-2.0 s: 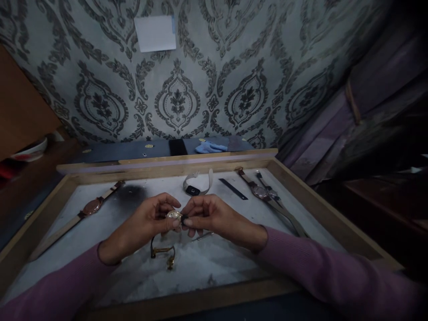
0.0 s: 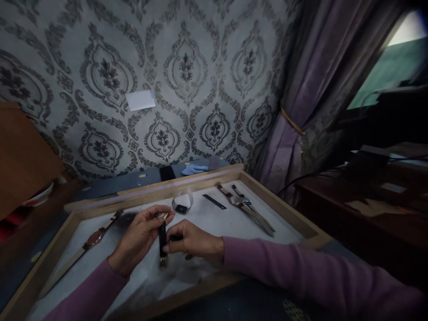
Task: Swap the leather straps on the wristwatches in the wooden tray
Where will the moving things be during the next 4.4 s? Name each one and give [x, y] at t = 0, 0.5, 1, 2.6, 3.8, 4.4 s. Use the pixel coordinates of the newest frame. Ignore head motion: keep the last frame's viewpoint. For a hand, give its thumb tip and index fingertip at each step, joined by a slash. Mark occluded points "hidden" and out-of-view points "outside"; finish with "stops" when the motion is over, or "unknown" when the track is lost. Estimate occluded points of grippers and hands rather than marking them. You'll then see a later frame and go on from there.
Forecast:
gold watch with black strap: [162, 218] [172, 219] [183, 217] [181, 227] hidden [142, 209]
rose-gold watch with beige strap: [94, 238] [94, 238] [94, 238] hidden [132, 219] [155, 231]
beige leather strap half with buckle: [111, 221] [111, 221] [111, 221] hidden [132, 198] [154, 210]
left hand: [170, 218]/[169, 210] [176, 226]/[177, 209] [184, 220]/[182, 219] [111, 226]/[113, 220] [135, 204]/[140, 203] [159, 214]/[159, 215]
right hand: [162, 250]/[167, 250] [187, 236]/[193, 239] [194, 240]/[197, 233] [189, 222]/[188, 220] [139, 222]/[137, 213] [188, 224]/[197, 231]

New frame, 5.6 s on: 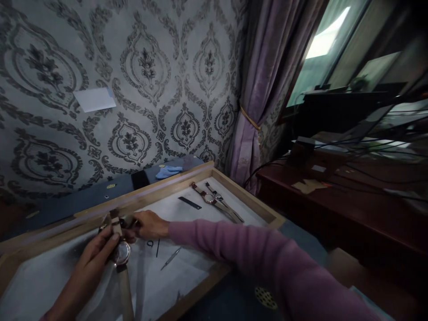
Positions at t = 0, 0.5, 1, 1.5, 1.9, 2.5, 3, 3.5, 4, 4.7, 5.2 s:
rose-gold watch with beige strap: hidden [128, 242] [128, 246] [135, 252] [143, 251] [143, 240] [143, 243] [143, 244] [142, 245] [144, 248] [143, 250]
smartwatch with pale band: [127, 222] [116, 220] stops
thin metal spring bar tool: [171, 259] [171, 259] [171, 259] [170, 261] [164, 245] [159, 229] [162, 234] [161, 233] [159, 235] stops
flat black strip: [190, 203] [185, 198] [179, 202] stops
beige leather strap half with buckle: hidden [125, 221] [128, 221] [134, 226] [150, 232] [158, 233] [157, 238] [156, 238] [155, 239] [156, 240] [157, 242]
right hand: [132, 232]/[132, 228] [186, 207]/[181, 204] [184, 205]/[177, 204] [171, 261]/[168, 256] [167, 246]/[167, 247] [154, 238]/[156, 235] [160, 238]/[161, 241] [159, 237]/[160, 241] [160, 238]/[158, 240] [160, 238]/[155, 237] [160, 245]/[153, 241]

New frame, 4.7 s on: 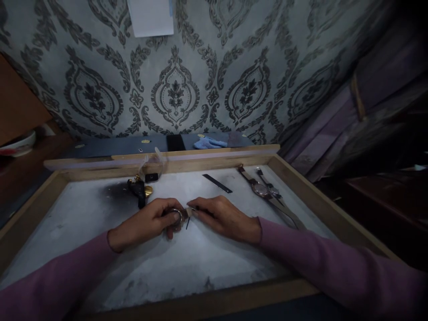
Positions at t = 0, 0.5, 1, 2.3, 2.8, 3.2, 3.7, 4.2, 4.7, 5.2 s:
thin metal spring bar tool: [192, 209] [190, 209] [192, 209] [193, 219] [194, 212] [193, 217] [191, 214] [194, 210] [195, 200] [192, 215]
beige leather strap half with buckle: [190, 213] [190, 216] hidden [192, 224] [196, 220] [192, 221] [196, 222] [198, 224] [198, 224] [189, 219]
left hand: [187, 215]/[185, 221] [185, 229]/[181, 216] [174, 228]/[184, 219] [186, 222]/[184, 226] [185, 220]/[180, 226] [186, 223]/[183, 228] [185, 222]/[181, 227] [185, 224]/[179, 230] [184, 225]/[178, 229] [185, 222]/[180, 227]
right hand: [194, 213]/[186, 209] [192, 220]/[184, 212] [199, 217]/[191, 218] [193, 222]/[194, 224] [194, 209]/[196, 216] [191, 220]/[189, 220] [194, 210]/[188, 217] [198, 210]/[196, 211] [198, 201]/[192, 200] [192, 214]/[194, 223]

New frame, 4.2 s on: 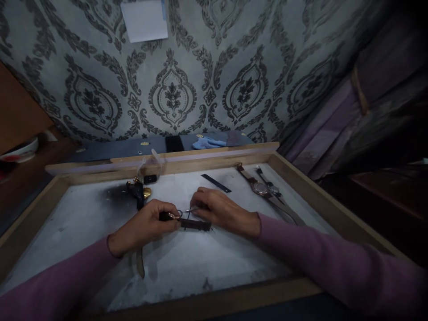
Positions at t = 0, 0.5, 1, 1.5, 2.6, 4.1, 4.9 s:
thin metal spring bar tool: [191, 210] [192, 200] [189, 215] [188, 213] [188, 214] [189, 213] [193, 213]
beige leather strap half with buckle: [195, 225] [196, 224] [186, 220] [187, 218] [187, 219] [189, 219] [192, 217]
left hand: [182, 225]/[176, 231] [181, 226]/[176, 230] [182, 223]/[177, 228] [181, 221]/[176, 226] [181, 224]/[180, 224] [181, 223]/[181, 225] [185, 222]/[184, 225]
right hand: [196, 211]/[194, 211] [195, 201]/[189, 200] [189, 215]/[191, 223] [191, 214]/[184, 220] [189, 216]/[184, 225] [191, 216]/[187, 226] [195, 215]/[187, 220]

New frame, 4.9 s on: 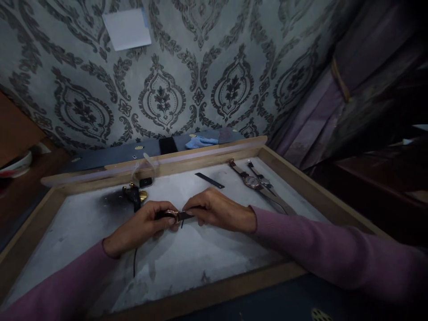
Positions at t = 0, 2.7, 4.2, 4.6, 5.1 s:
rose-gold watch with beige strap: [170, 214] [182, 228] [174, 233] stops
left hand: [180, 220]/[180, 224] [181, 240]/[191, 239] [121, 181]/[121, 186] [117, 186]/[116, 188] [128, 193]/[130, 194]

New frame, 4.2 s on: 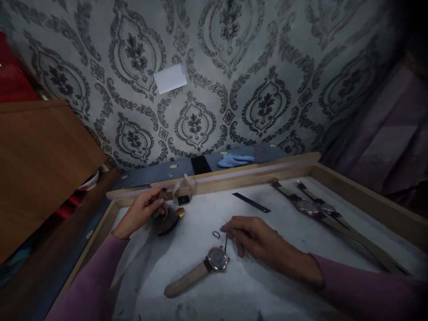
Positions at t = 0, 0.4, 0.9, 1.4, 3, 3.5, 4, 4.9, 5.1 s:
gold watch with black strap: [173, 217] [173, 217] [176, 216] [170, 208] hidden hidden hidden hidden hidden
smartwatch with pale band: [183, 200] [183, 200] [183, 200] [183, 200] [183, 200] [183, 200] [183, 200] [136, 214] [128, 221]
left hand: [167, 200]/[166, 204] [162, 203]/[160, 205] [170, 211]/[170, 212] [168, 212]/[169, 212] unknown
right hand: [230, 231]/[221, 236] [230, 230]/[221, 234] [235, 222]/[224, 223] [237, 220]/[226, 222] unknown

